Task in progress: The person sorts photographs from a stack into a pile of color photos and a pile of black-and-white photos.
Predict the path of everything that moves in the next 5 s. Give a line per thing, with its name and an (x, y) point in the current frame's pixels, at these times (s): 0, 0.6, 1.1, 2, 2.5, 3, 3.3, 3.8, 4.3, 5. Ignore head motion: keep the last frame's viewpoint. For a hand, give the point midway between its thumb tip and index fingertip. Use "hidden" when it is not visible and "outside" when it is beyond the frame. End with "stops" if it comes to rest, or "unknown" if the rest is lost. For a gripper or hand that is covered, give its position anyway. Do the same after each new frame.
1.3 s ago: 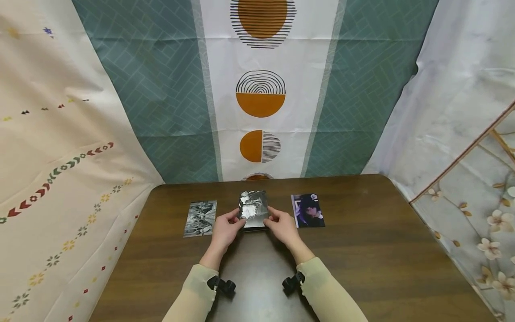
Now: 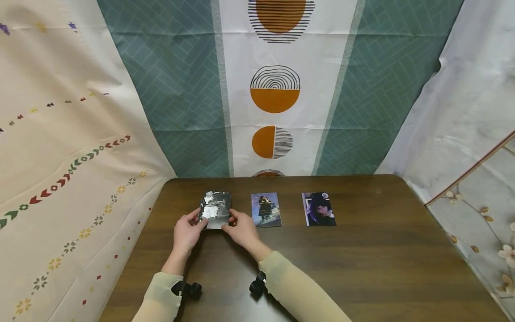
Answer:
left hand: (201, 215) (197, 217) (197, 216) (198, 218) (198, 218) (198, 217) (198, 217) (196, 216) (206, 214) (225, 212)
right hand: (223, 218) (217, 219) (217, 219) (218, 219) (219, 220) (219, 219) (219, 220) (222, 222) (230, 223) (250, 220)

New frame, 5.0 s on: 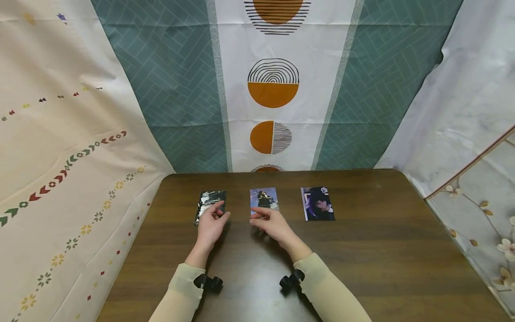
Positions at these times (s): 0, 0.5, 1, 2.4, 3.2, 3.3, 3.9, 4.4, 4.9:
lavender color photo of a figure in a dark dress: (264, 203) (264, 203) (264, 203) (264, 205) (265, 202) (265, 201) (265, 197) (270, 196) (286, 197)
left hand: (224, 208) (239, 208) (249, 212) (252, 211) (252, 210) (252, 209) (252, 205) (257, 203) (275, 205)
right hand: (248, 216) (270, 210) (277, 209) (274, 207) (276, 204) (275, 204) (274, 202) (279, 202) (296, 201)

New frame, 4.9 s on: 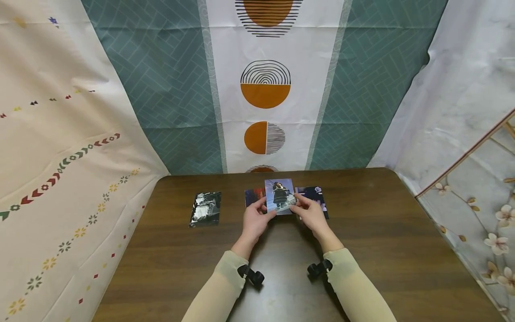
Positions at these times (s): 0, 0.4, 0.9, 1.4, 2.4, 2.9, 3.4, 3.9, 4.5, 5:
lavender color photo of a figure in a dark dress: (280, 197) (296, 196) (310, 198) (312, 200) stops
left hand: (269, 205) (285, 203) (299, 205) (300, 207) (300, 208) (300, 209) (299, 208) (299, 208) (294, 207) (276, 206)
right hand: (290, 200) (306, 202) (321, 202) (322, 204) (322, 205) (321, 205) (321, 205) (321, 206) (324, 204) (316, 202)

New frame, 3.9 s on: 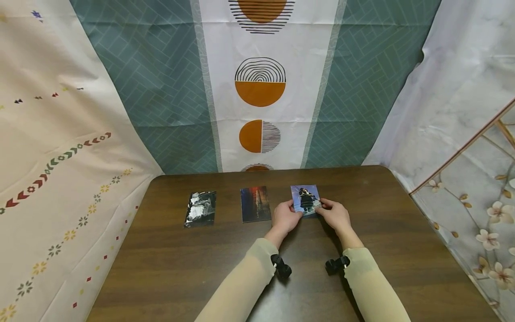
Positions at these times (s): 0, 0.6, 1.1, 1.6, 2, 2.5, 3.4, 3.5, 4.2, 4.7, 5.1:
left hand: (295, 206) (289, 205) (272, 205) (250, 207) (241, 209) (241, 209) (242, 210) (242, 211) (241, 209) stops
right hand: (317, 204) (320, 202) (311, 201) (291, 202) (272, 205) (268, 207) (266, 208) (265, 208) (266, 206) stops

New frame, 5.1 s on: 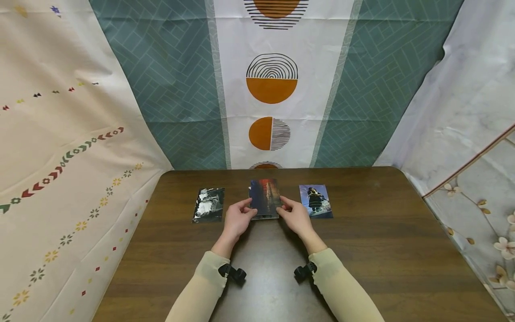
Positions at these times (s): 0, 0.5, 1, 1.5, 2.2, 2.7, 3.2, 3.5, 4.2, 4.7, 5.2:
dark red and blue sunset photo: (266, 198) (279, 196) (294, 194) (305, 195) (314, 197) stops
left hand: (252, 205) (267, 204) (281, 203) (291, 204) (301, 205) stops
right hand: (276, 203) (290, 202) (305, 201) (316, 201) (326, 203) stops

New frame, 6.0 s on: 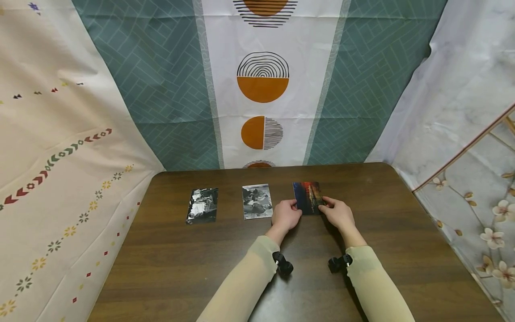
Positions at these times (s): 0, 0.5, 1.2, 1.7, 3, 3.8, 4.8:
left hand: (296, 205) (296, 204) (273, 203) (251, 205) (243, 209) stops
right hand: (320, 201) (322, 201) (303, 199) (281, 202) (268, 205) stops

